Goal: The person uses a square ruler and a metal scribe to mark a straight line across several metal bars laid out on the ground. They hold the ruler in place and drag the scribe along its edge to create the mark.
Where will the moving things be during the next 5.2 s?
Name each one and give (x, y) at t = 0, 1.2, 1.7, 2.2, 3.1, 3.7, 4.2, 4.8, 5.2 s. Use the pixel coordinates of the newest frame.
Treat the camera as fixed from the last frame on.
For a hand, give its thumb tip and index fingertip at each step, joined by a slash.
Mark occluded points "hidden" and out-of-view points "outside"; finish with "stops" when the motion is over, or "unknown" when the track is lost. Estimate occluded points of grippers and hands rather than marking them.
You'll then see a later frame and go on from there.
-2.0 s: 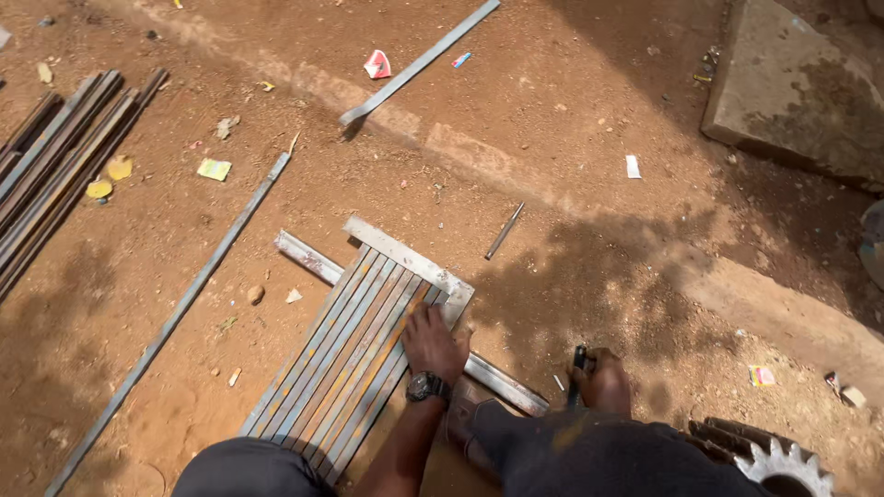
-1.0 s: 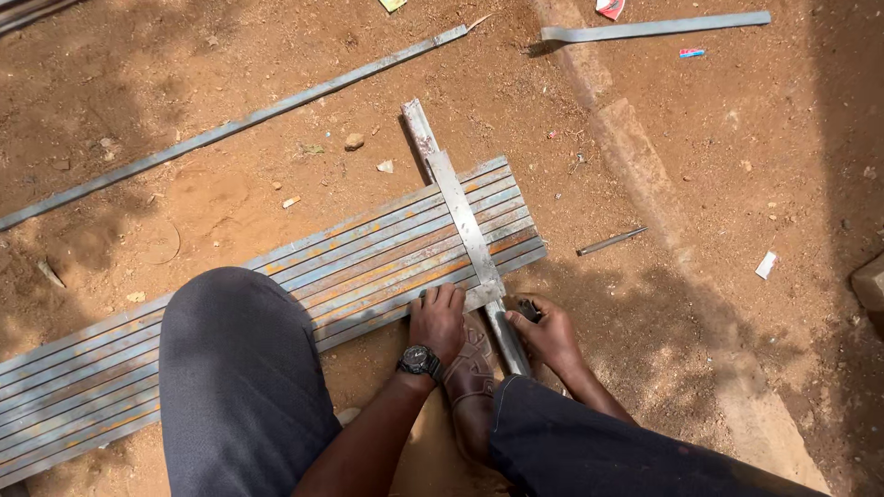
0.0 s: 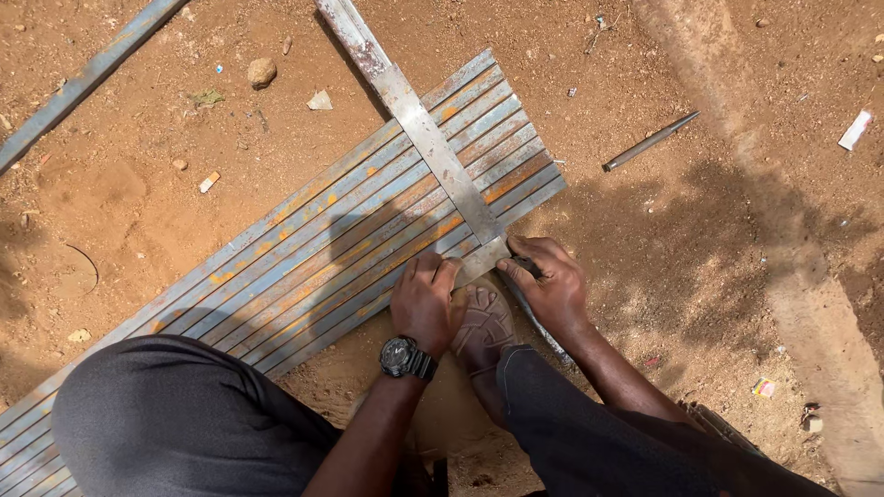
dark flat metal scribe: (526, 265) (532, 267) (529, 240) (526, 228) (528, 226) (524, 223) (525, 222) (549, 245) (457, 138)
left hand: (468, 292)/(458, 264) (465, 297)/(454, 264) (466, 294)/(454, 265) (467, 289)/(453, 258) (443, 172)/(405, 108) (449, 182)/(400, 106) (458, 189)/(404, 104) (457, 206)/(387, 105) (451, 206)/(384, 111)
right hand: (503, 266)/(511, 246) (506, 267)/(512, 248) (500, 241)/(507, 244) (500, 234)/(513, 245) (501, 232)/(512, 247) (498, 229)/(511, 244) (500, 224)/(512, 239) (532, 215)/(533, 210) (462, 148)/(464, 112)

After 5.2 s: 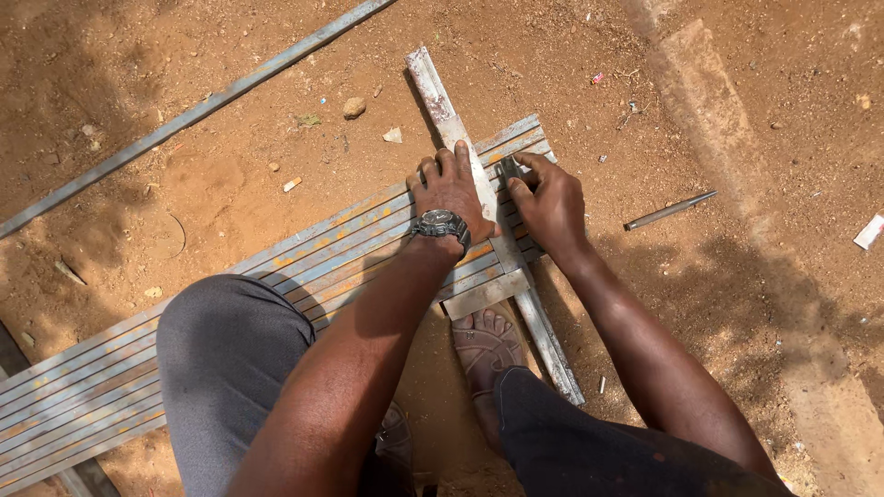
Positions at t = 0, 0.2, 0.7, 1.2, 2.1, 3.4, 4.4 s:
steel try square: (488, 207) (486, 206) (486, 194) (487, 197) (495, 187) stops
dark flat metal scribe: (512, 175) (492, 165) (504, 208) (544, 269) (520, 214) (535, 242) (510, 176)
left hand: (496, 233)/(455, 142) (492, 230)/(456, 143) (493, 224)/(457, 135) (496, 228)/(451, 133) (506, 216)/(461, 121) (506, 215)/(458, 118) (503, 216)/(466, 121)
right hand: (515, 185)/(523, 154) (488, 174)/(492, 149) (506, 216)/(501, 200) (530, 251)/(525, 230) (525, 217)/(520, 206) (535, 243)/(529, 226) (509, 177)/(505, 162)

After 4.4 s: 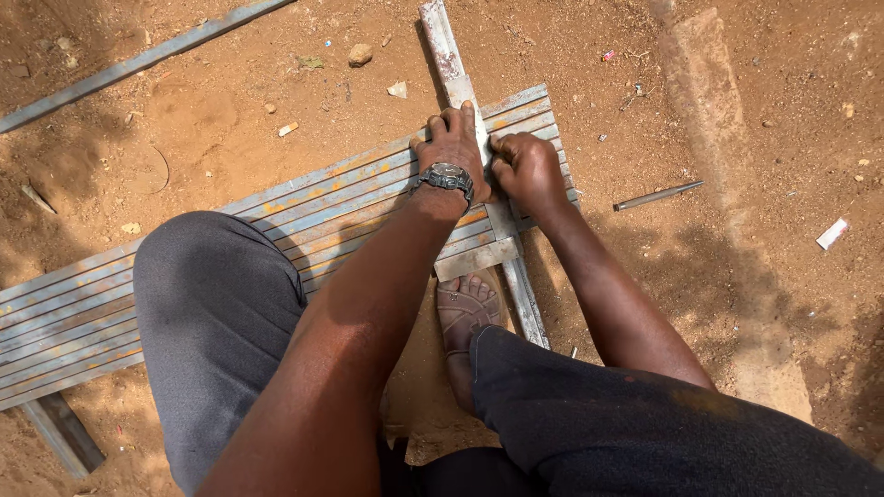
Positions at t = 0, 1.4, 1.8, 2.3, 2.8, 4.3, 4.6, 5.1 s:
steel try square: (488, 168) (489, 155) (453, 217) (396, 309) (364, 303) (337, 268) stops
dark flat metal scribe: (500, 160) (537, 218) (530, 261) (501, 362) (417, 358) (383, 351) stops
left hand: (490, 198)/(463, 102) (497, 188)/(448, 95) (455, 268)/(459, 266) (438, 349)/(429, 332) (381, 359)/(361, 322) (333, 286)/(308, 216) stops
right hand: (499, 161)/(496, 146) (498, 233)/(526, 231) (493, 277)/(513, 265) (477, 386)/(483, 374) (394, 373)/(401, 366) (362, 332)/(367, 337) stops

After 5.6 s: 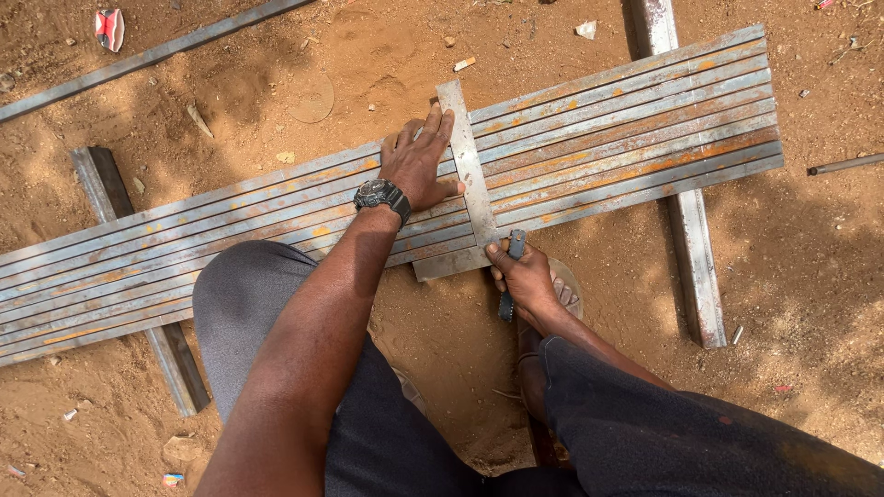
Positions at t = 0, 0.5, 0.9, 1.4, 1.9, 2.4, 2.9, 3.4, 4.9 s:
dark flat metal scribe: (512, 271) (512, 272) (512, 273) (512, 275) (512, 273) (510, 270) (508, 190) (465, 143) (484, 173)
right hand: (490, 249)/(494, 253) (490, 250)/(494, 254) (492, 249)/(493, 255) (492, 249)/(495, 254) (492, 247)/(494, 252) (487, 249)/(490, 258) (498, 165)/(503, 157) (467, 148)/(467, 136) (479, 165)/(476, 150)

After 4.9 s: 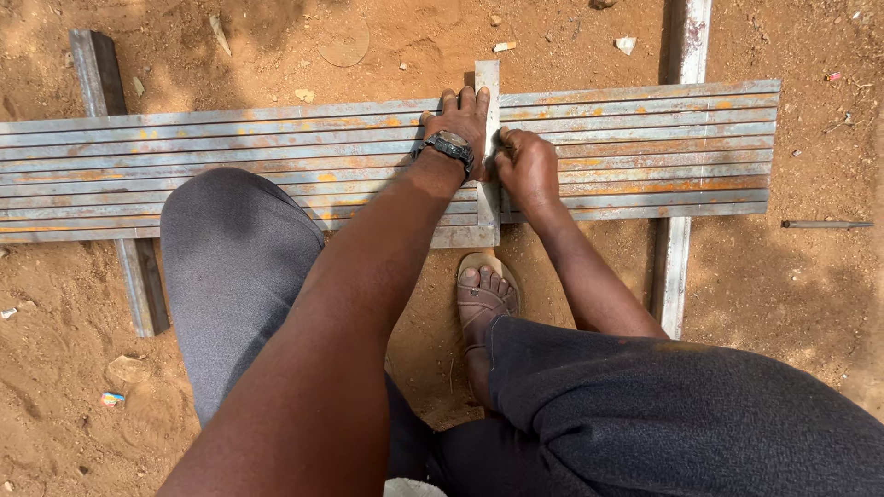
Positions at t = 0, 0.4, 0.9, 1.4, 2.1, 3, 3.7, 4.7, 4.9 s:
steel try square: (490, 149) (491, 152) (488, 136) (494, 142) (493, 140) (489, 134) (494, 135) (436, 180) (398, 235)
dark flat metal scribe: (506, 166) (521, 216) (506, 162) (530, 209) (510, 154) (513, 126) (515, 243) (506, 284) (497, 330)
left hand: (483, 184)/(481, 89) (486, 183)/(483, 87) (482, 173)/(478, 79) (487, 175)/(484, 75) (484, 172)/(486, 76) (486, 171)/(480, 69) (492, 173)/(486, 69) (469, 257)/(453, 236) (442, 273)/(427, 267)
right hand: (503, 156)/(504, 141) (515, 187)/(517, 171) (504, 147)/(502, 135) (518, 178)/(517, 168) (506, 134)/(506, 117) (503, 110)/(511, 88) (513, 216)/(513, 203) (471, 268)/(479, 264) (466, 325)/(470, 315)

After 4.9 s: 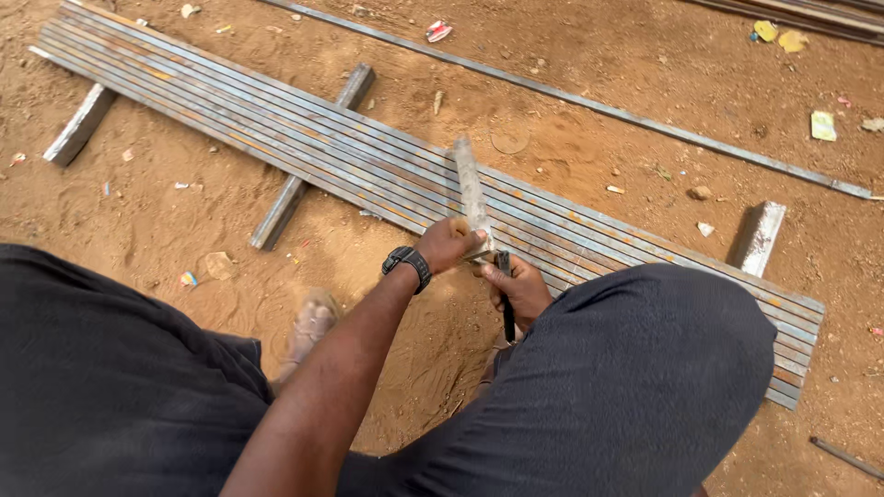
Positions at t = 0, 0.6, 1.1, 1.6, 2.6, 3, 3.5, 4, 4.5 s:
steel try square: (471, 196) (376, 178) (488, 289) (475, 186) (488, 199) (488, 183) stops
dark flat metal scribe: (506, 294) (630, 435) (527, 428) (417, 421) (458, 293) (449, 269) stops
left hand: (486, 235)/(471, 239) (419, 231)/(403, 220) (478, 351)/(474, 316) (433, 244)/(455, 199) (456, 247)/(472, 218) (477, 192)/(497, 140) (481, 194)/(516, 140) stops
right hand: (487, 273)/(489, 276) (624, 437)/(620, 438) (491, 458)/(493, 458) (404, 384)/(408, 390) (465, 262)/(465, 266) (457, 246)/(461, 250) (461, 238)/(469, 238) stops

